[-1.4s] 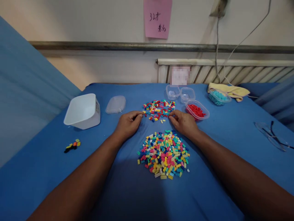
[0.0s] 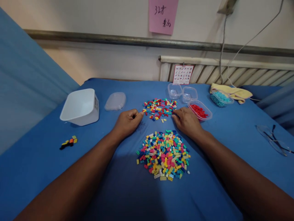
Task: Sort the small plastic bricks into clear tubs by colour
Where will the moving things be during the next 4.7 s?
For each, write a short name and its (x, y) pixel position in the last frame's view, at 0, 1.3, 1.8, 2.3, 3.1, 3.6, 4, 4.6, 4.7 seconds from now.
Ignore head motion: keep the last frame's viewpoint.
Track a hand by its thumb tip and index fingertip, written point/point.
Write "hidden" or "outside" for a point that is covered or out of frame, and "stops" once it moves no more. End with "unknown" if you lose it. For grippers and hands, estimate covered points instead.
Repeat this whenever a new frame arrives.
small red brick: (173, 112) (179, 112) hidden hidden hidden hidden hidden hidden hidden
right hand: (173, 115)/(172, 113) (182, 113)/(180, 112) (200, 106)/(199, 107) (169, 118)/(165, 115) (172, 119)/(170, 120) (197, 102)/(194, 101) (178, 114)/(171, 106) (175, 118)/(165, 113) (176, 117)/(166, 111)

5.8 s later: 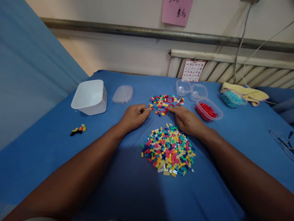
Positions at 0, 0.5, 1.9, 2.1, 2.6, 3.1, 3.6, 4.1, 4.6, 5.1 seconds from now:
small red brick: hidden (171, 112) (174, 113) (192, 103) hidden hidden hidden hidden hidden hidden
left hand: (151, 110)/(143, 117) (151, 110)/(143, 117) (151, 109)/(143, 117) (151, 109)/(143, 117) (151, 109)/(143, 117) (156, 117)/(161, 113) (153, 113)/(157, 112) (156, 111)/(157, 108) (165, 117)/(162, 112) (168, 117)/(163, 112)
right hand: (175, 116)/(165, 110) (173, 115)/(169, 114) (177, 117)/(174, 115) (194, 106)/(190, 104) (204, 101)/(202, 98) (173, 118)/(162, 110) (173, 116)/(168, 111) (173, 113)/(170, 114) (168, 121)/(164, 117) (167, 119)/(164, 118)

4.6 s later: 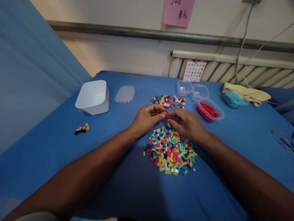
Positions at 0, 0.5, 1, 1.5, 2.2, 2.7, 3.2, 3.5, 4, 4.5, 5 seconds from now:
small red brick: (166, 115) (167, 114) (206, 97) hidden hidden hidden hidden hidden hidden hidden hidden
small red brick: hidden hidden hidden hidden hidden (163, 118) (163, 118) (163, 118) (163, 119) (189, 107) hidden
left hand: (167, 116)/(164, 111) (170, 116)/(165, 112) (151, 102)/(150, 103) (153, 104)/(152, 106) (163, 117)/(169, 112) (156, 117)/(162, 119) (156, 123)/(162, 126) (152, 114)/(159, 113) (153, 114)/(159, 114) (154, 116)/(161, 115) (150, 110)/(156, 109)
right hand: (170, 120)/(166, 117) (169, 118)/(166, 117) (209, 98)/(207, 97) (178, 112)/(172, 109) (178, 115)/(169, 111) (176, 119)/(166, 116) (174, 125)/(166, 126) (170, 117)/(163, 115) (166, 119)/(163, 120) (190, 109)/(187, 109) (220, 109)/(216, 106)

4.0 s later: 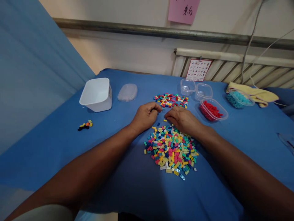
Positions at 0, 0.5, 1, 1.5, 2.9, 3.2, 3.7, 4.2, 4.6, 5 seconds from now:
small red brick: (164, 117) (191, 106) hidden hidden hidden hidden hidden hidden hidden hidden
left hand: (155, 112)/(161, 112) (156, 114)/(163, 114) (152, 108)/(158, 107) (151, 106)/(154, 102) (163, 114)/(166, 113) (166, 114)/(168, 114) (164, 113)/(166, 116) (179, 112)/(179, 112) (198, 99)/(203, 95) (152, 102)/(159, 101)
right hand: (167, 118)/(164, 119) (193, 108)/(190, 108) (224, 109)/(219, 106) (228, 112)/(225, 111) (226, 113)/(222, 113) (225, 114)/(221, 113) (222, 113)/(218, 113) (221, 111)/(217, 112) (217, 115)/(213, 107) (212, 117)/(208, 107)

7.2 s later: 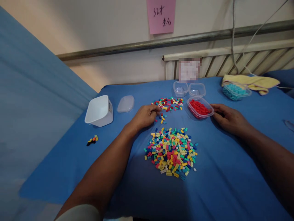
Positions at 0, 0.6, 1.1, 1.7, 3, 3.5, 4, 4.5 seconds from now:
small pile of mixed-colour bricks: (168, 104) (168, 104) (168, 104) (168, 104) (168, 104) (168, 104) (168, 104) (171, 94)
left hand: (154, 115)/(161, 113) (156, 116)/(164, 114) (158, 117)/(167, 115) (161, 113)/(166, 110) (168, 116)/(171, 116) (161, 92)/(162, 91) (158, 102)/(154, 97) (183, 107)/(186, 104)

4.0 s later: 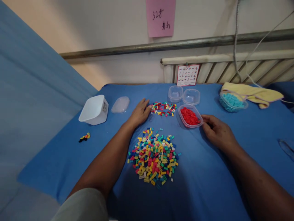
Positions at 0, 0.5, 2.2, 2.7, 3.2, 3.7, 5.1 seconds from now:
small pile of mixed-colour bricks: (163, 109) (155, 104) (150, 110) (157, 116) stops
left hand: (151, 107)/(149, 101) (175, 115)/(180, 112) (174, 121)/(172, 109) (154, 112)/(153, 104) (139, 119)/(144, 113) (142, 123)/(151, 115) (139, 124)/(148, 116)

